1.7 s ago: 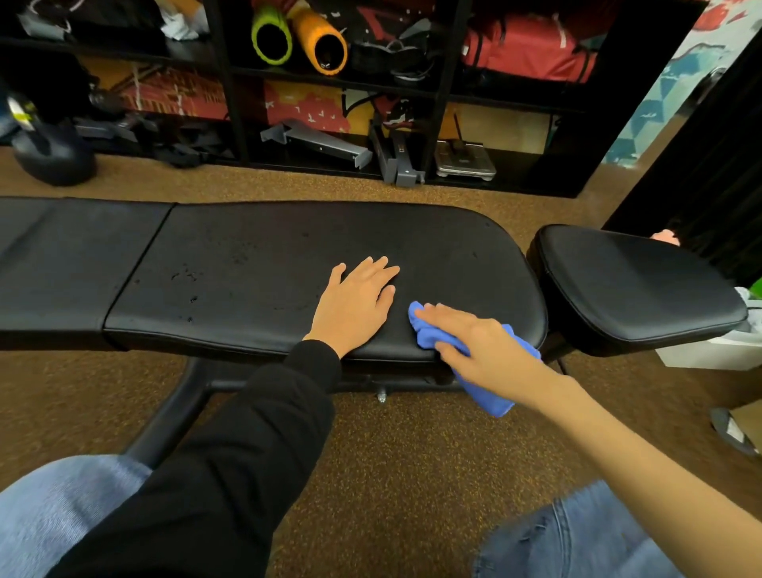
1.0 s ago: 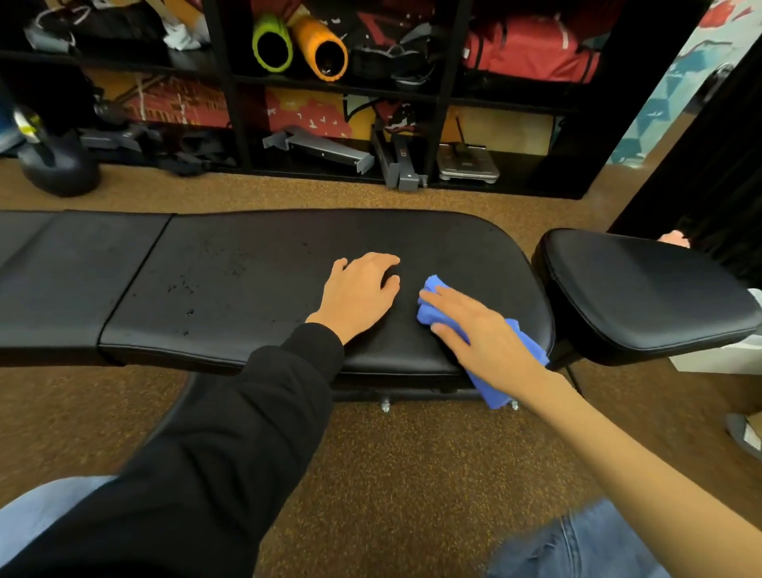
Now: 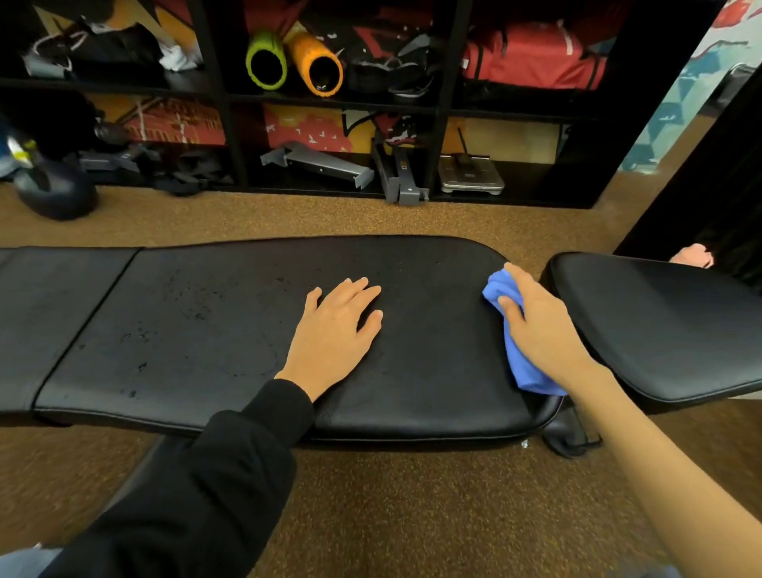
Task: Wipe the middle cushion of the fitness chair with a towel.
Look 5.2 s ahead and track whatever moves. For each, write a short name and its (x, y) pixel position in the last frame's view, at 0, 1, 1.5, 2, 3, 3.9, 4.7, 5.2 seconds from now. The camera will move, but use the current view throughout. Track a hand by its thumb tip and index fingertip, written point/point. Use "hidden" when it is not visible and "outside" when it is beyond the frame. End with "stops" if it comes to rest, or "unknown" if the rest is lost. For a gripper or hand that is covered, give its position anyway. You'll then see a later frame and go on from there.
blue towel: (519, 334) (498, 288) (487, 309) (473, 272) (454, 283) (456, 300) (423, 278) (433, 266)
right hand: (505, 298)/(506, 266) (492, 257)/(490, 244) (465, 284)/(456, 263) (460, 238)/(458, 230) (427, 258)/(418, 244) (422, 277)/(410, 262) (389, 255)/(381, 239) (407, 236)/(407, 225)

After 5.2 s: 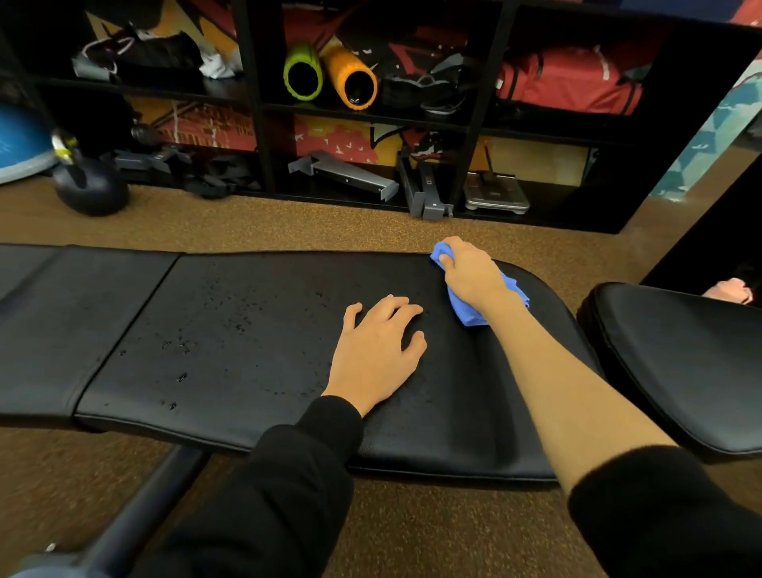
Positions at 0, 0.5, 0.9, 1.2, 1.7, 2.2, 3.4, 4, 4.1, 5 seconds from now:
blue towel: (472, 288) (495, 339) (479, 302) (473, 349) (524, 387) (431, 390) (400, 439) (401, 402) (397, 435) (389, 418)
left hand: (418, 327)/(419, 301) (418, 328)/(418, 302) (417, 329)/(416, 303) (401, 326)/(404, 301) (513, 321)/(475, 294) (491, 400)/(489, 354) (464, 426)/(477, 410) (435, 394)/(460, 382) (441, 415)/(467, 402) (422, 386)/(451, 376)
right hand: (447, 257)/(447, 245) (457, 313)/(447, 287) (452, 272)/(448, 254) (433, 318)/(429, 291) (556, 337)/(539, 313) (553, 331)/(536, 308) (525, 339)/(517, 313) stops

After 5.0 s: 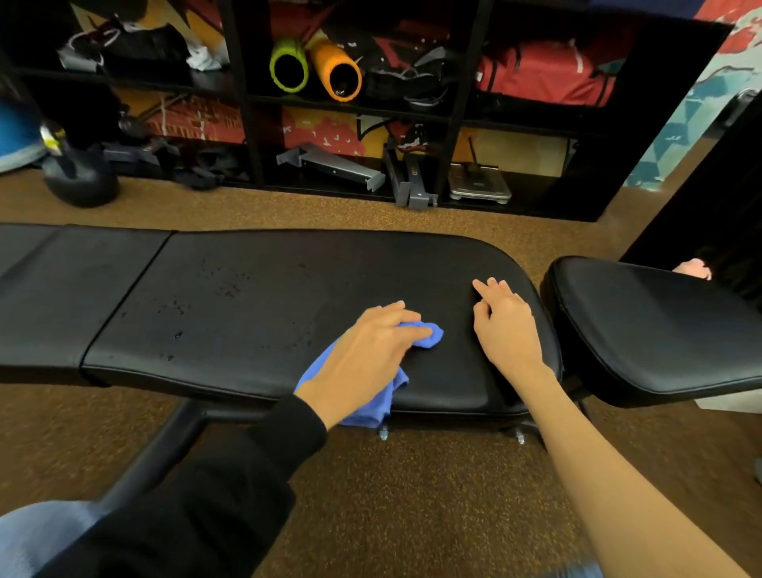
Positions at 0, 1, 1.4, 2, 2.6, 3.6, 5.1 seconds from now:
blue towel: (364, 369) (362, 299) (364, 343) (378, 302) (397, 297) (417, 261) (398, 257)
left hand: (393, 342)/(419, 333) (399, 279)/(403, 258) (406, 331)/(415, 320) (426, 288)/(427, 276) (427, 278)/(434, 255) (247, 298)/(243, 272) (242, 299)/(242, 273)
right hand: (484, 301)/(480, 281) (460, 270)/(471, 247) (448, 266)/(456, 245) (449, 267)/(454, 245) (454, 268)/(456, 247) (390, 229)/(404, 229) (378, 231)/(380, 242)

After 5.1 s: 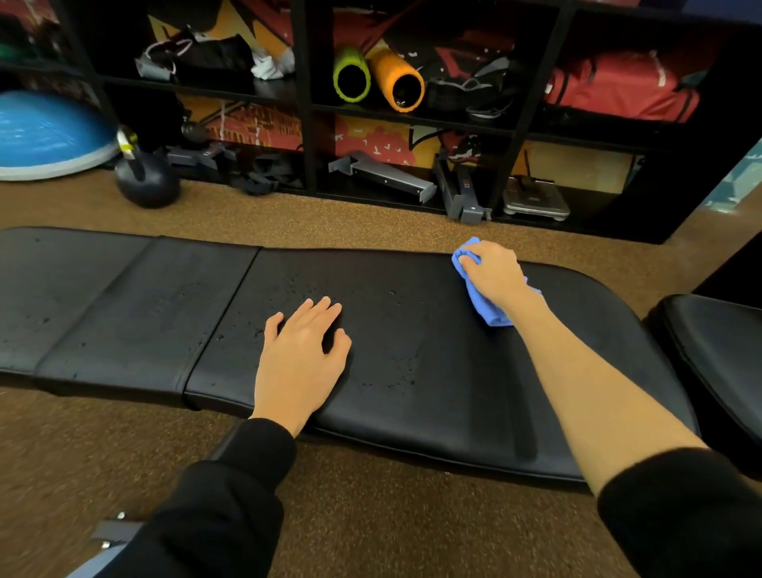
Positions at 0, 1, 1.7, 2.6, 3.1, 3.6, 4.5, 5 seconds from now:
blue towel: (488, 286) (466, 290) (468, 292) (452, 294) (480, 348) (482, 322) (450, 352) (495, 389)
right hand: (468, 257)/(468, 268) (436, 252)/(441, 248) (442, 255)/(454, 267) (421, 255)/(422, 253) (436, 326)/(431, 291) (452, 287)/(453, 280) (410, 320)/(403, 304) (456, 351)/(444, 349)

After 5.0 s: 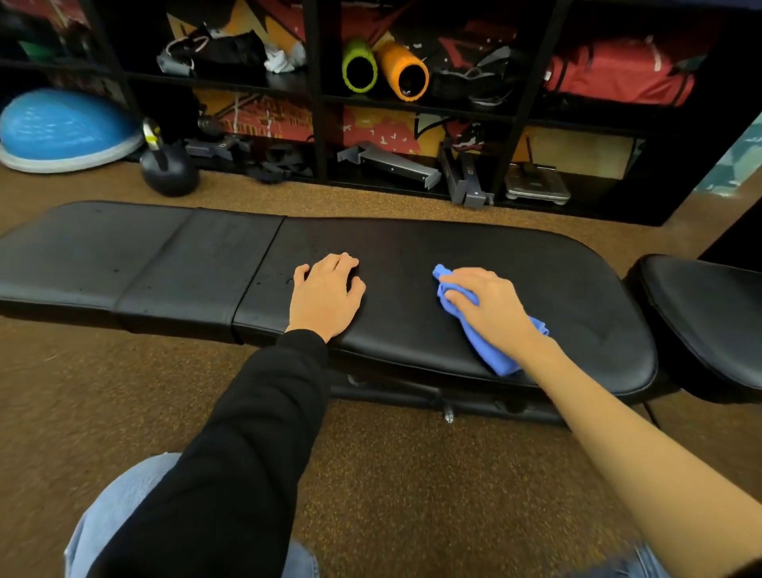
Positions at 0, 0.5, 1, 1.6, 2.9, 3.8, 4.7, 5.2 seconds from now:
blue towel: (486, 324) (451, 350) (443, 319) (439, 322) (455, 306) (435, 262) (427, 256) (397, 257)
left hand: (355, 276)/(354, 259) (354, 275)/(354, 259) (353, 275)/(353, 257) (353, 275)/(353, 256) (333, 272)/(337, 252) stops
right hand: (453, 294)/(444, 293) (399, 328)/(388, 306) (404, 290)/(400, 286) (406, 292)/(397, 291) (422, 282)/(412, 271) (408, 240)/(403, 245) (401, 235)/(393, 233) (366, 240)/(360, 236)

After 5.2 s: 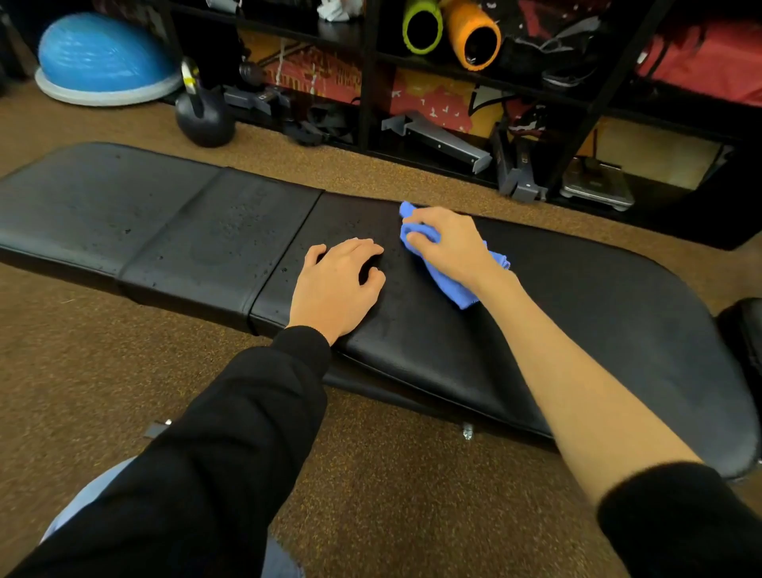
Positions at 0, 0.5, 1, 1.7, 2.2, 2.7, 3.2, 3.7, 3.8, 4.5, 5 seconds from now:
blue towel: (448, 259) (454, 255) (418, 318) (442, 347) (426, 292) (384, 294) (409, 336) (422, 284) (426, 311) (422, 278) (398, 232)
left hand: (373, 264)/(379, 243) (373, 264)/(379, 243) (359, 254)/(372, 240) (456, 324)/(458, 302) (444, 272)/(438, 252) (396, 261)/(411, 239) (431, 303)/(453, 281) (442, 269)/(455, 240) (441, 298)/(456, 282) (433, 255)/(434, 252) (411, 206)/(400, 207)
right hand: (415, 233)/(407, 227) (433, 225)/(425, 228) (416, 252)/(400, 249) (501, 284)/(498, 269) (503, 283)/(505, 259) (502, 284)/(504, 260) (503, 283)/(506, 258) (493, 283)/(503, 258) (493, 284)/(503, 259) (493, 284)/(501, 259) (479, 243)/(484, 219)

